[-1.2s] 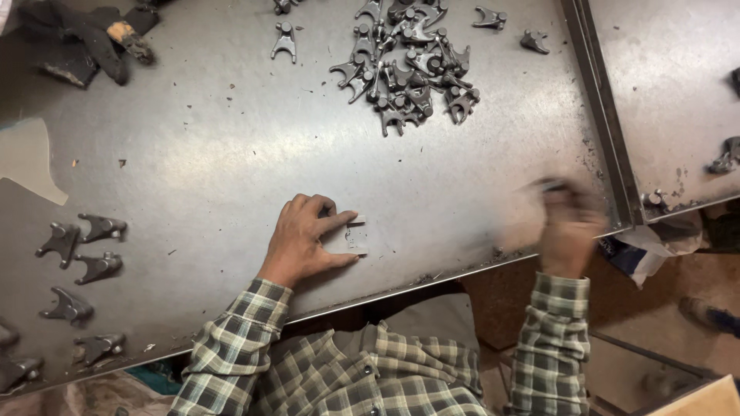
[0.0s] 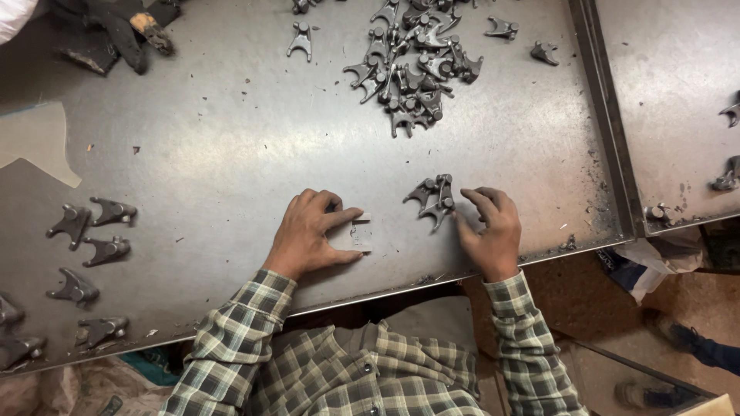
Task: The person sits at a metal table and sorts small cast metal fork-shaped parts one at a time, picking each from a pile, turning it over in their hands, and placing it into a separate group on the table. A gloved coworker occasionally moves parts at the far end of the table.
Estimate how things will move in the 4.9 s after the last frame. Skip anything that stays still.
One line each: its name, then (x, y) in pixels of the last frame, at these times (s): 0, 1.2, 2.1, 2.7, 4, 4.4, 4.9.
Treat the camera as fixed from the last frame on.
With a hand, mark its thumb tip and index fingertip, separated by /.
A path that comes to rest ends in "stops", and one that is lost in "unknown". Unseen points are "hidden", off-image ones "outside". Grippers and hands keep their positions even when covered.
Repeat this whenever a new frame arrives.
cast metal fork part: (437, 211) (430, 248) hidden hidden hidden hidden hidden
cast metal fork part: (443, 188) (443, 188) (421, 236) (390, 233) hidden hidden hidden
cast metal fork part: (422, 192) (422, 192) (422, 192) (422, 192) (374, 231) (568, 199) hidden
right hand: (451, 214)/(459, 188) (434, 253)/(427, 236) (418, 242)/(420, 224) (399, 242)/(397, 229) (383, 237)/(381, 219) (549, 193)/(556, 179) (371, 120)/(389, 103)

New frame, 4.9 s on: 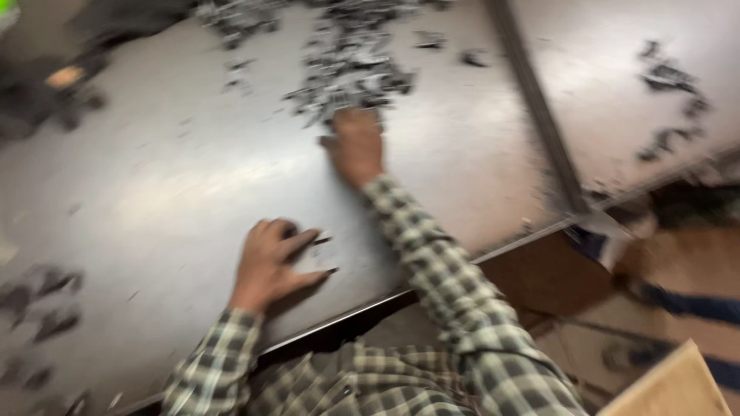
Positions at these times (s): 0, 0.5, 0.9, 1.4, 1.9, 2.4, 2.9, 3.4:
cast metal fork part: hidden (367, 208) (344, 244) (346, 249) (625, 108) hidden hidden hidden
cast metal fork part: hidden hidden hidden hidden hidden (343, 127) (350, 143) (350, 143)
right hand: (319, 140)/(334, 121) (369, 211)/(370, 189) (355, 251)/(353, 232) (358, 253)/(354, 236) (418, 153)/(437, 118) (343, 173)/(341, 143) (360, 217)/(370, 195) (347, 227)/(357, 207)

